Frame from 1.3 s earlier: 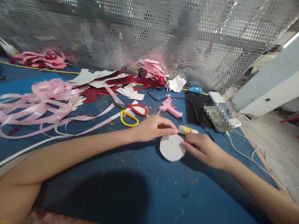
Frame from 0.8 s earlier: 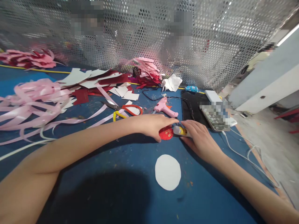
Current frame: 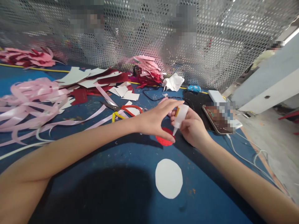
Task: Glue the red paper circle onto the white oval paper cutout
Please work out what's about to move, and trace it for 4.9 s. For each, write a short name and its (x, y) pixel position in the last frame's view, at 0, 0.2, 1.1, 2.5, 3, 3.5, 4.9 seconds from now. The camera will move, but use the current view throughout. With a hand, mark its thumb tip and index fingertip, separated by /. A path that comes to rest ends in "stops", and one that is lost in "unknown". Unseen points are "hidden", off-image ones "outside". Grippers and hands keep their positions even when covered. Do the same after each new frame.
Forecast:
white glue bottle with yellow label: (180, 117) (175, 118) (178, 121) (177, 125) (181, 122) (185, 118) (175, 122)
left hand: (174, 139)/(186, 103) (176, 140)/(191, 105) (172, 132)/(193, 122) (175, 129)/(197, 135) (178, 134)/(201, 140) (178, 140)/(195, 128) (163, 145)/(163, 130)
right hand: (182, 128)/(177, 108) (177, 125)/(170, 109) (174, 116)/(169, 111) (164, 114)/(166, 109) unknown

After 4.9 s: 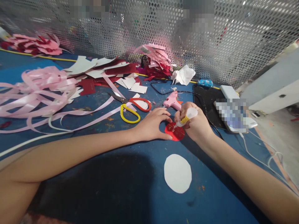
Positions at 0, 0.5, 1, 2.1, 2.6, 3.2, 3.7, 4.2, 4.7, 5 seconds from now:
red paper circle with white back: (175, 131) (176, 131) (183, 155) (180, 169) stops
white glue bottle with yellow label: (187, 116) (220, 138) (210, 135) stops
left hand: (172, 140)/(172, 125) (171, 139)/(171, 125) (174, 153)/(180, 158) (169, 183)/(173, 185) (171, 187)/(180, 184) (173, 190)/(184, 180) stops
right hand: (180, 118)/(190, 117) (207, 135)/(216, 140) (202, 170)/(193, 161) (206, 198)/(189, 185) (220, 127)/(236, 108) (222, 126)/(235, 113) (227, 124)/(236, 114) (227, 136)/(239, 148) (223, 138)/(237, 151) (222, 138)/(235, 150)

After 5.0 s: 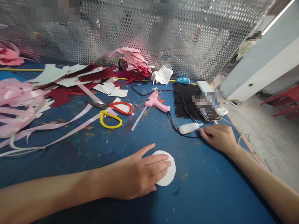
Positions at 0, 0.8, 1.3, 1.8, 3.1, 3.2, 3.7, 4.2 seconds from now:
white oval paper cutout: (164, 169) (163, 171) (163, 170) (163, 169) (161, 180) (161, 181) (159, 174) (161, 135)
left hand: (158, 188)/(168, 174) (157, 189)/(172, 174) (157, 194)/(172, 174) (156, 194)/(175, 174) (153, 199)/(173, 172) (154, 200)/(174, 174) (158, 176)/(168, 153) (161, 133)/(159, 124)
right hand: (200, 130)/(212, 138) (200, 131)/(211, 139) (218, 119)/(221, 120) (216, 117)/(221, 119) (199, 124)/(208, 110) (200, 123)/(209, 110) (210, 121)/(216, 111) (172, 139)/(175, 146)

